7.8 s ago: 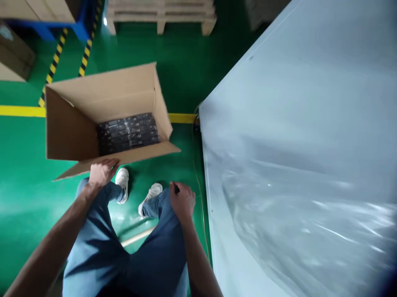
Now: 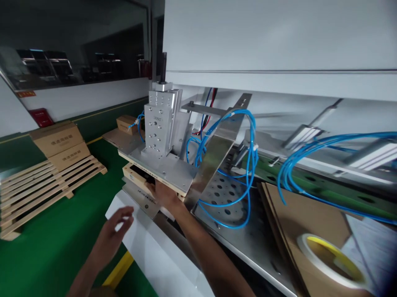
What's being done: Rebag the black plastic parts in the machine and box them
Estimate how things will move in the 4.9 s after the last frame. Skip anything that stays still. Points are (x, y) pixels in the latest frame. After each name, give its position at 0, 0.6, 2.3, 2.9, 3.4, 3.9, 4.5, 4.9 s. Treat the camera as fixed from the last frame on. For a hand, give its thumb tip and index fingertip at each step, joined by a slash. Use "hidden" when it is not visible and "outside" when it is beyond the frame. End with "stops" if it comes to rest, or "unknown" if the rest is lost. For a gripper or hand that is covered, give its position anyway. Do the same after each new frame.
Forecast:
long black plastic part: (144, 177) (149, 184) (145, 192) hidden hidden hidden hidden hidden
left hand: (131, 215)/(132, 206) (139, 183)/(138, 173) outside outside outside outside unknown
right hand: (148, 184)/(153, 175) (156, 202)/(162, 187) unknown

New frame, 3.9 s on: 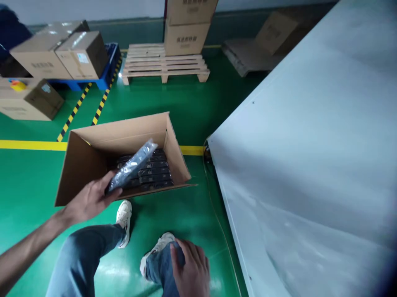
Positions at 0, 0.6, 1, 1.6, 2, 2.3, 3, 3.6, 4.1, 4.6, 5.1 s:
long black plastic part: (131, 167) outside outside outside outside outside outside outside outside outside outside
clear plastic bag: (132, 166) outside outside outside outside outside outside outside outside outside outside
left hand: (118, 188)/(119, 178) outside outside outside outside outside outside outside unknown
right hand: (171, 243)/(172, 236) outside unknown

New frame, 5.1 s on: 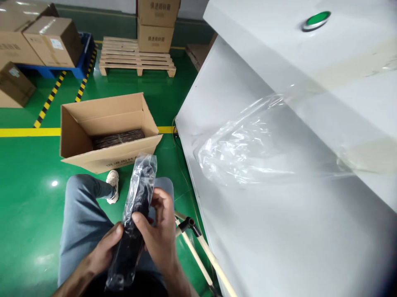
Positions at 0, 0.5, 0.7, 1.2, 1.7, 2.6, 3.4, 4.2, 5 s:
long black plastic part: (134, 223) (142, 213) (142, 210) (142, 217) (141, 212) (147, 219) (162, 206) (168, 204) (161, 200)
clear plastic bag: (134, 221) (142, 213) (142, 209) (141, 213) (139, 207) (147, 217) (160, 206) (166, 201) (158, 198)
left hand: (121, 222)/(139, 233) (128, 208)/(131, 203) (124, 195)/(122, 190) (129, 186)/(128, 187) (126, 186)/(127, 188) (138, 194)/(136, 198) (145, 212)/(139, 214) (146, 214)/(142, 215) (139, 202)/(136, 213)
right hand: (135, 210)/(148, 192) (141, 207)/(148, 190) (139, 211)/(142, 196) (139, 214)/(141, 199) (140, 215)/(140, 198) (148, 201)/(151, 192) (168, 192)/(171, 185) (170, 196)/(174, 189) (169, 191)/(168, 180)

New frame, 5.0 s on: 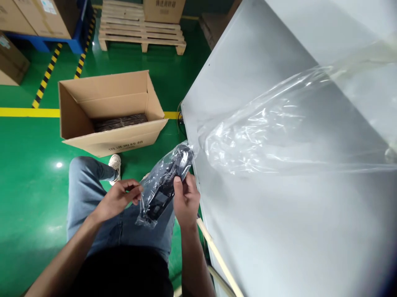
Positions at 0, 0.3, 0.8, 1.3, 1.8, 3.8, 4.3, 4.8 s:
long black plastic part: (167, 186) (174, 183) (172, 184) (185, 185) (187, 183) (149, 210) (149, 213) (150, 214)
clear plastic bag: (164, 183) (171, 182) (171, 181) (181, 182) (183, 182) (142, 214) (145, 214) (147, 213)
left hand: (144, 186)/(141, 197) (149, 191)/(146, 192) (149, 198)/(146, 201) (137, 191)/(135, 198) (156, 201)/(152, 208) (144, 176)/(142, 187) (140, 177)/(139, 188) (136, 181)/(136, 189)
right hand: (176, 177)/(176, 166) (179, 177)/(183, 167) (174, 181)/(183, 170) (189, 177)/(193, 168) (191, 178)/(198, 170) (166, 182)/(155, 179) (154, 182)/(150, 176) unknown

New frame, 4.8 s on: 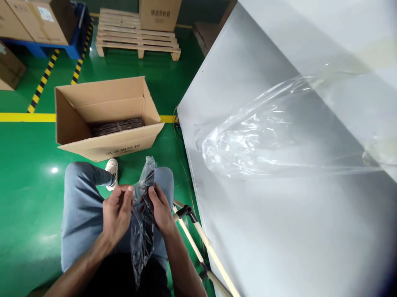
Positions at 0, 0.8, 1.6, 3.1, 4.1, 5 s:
long black plastic part: (147, 219) (149, 220) (153, 222) (165, 212) (166, 192) (173, 192)
clear plastic bag: (143, 219) (143, 217) (143, 221) (149, 209) (155, 181) (160, 180)
left hand: (132, 186)/(132, 194) (127, 185)/(127, 193) (123, 183)/(122, 195) (124, 176)/(123, 167) (135, 204)/(141, 201) (132, 196)/(140, 194)

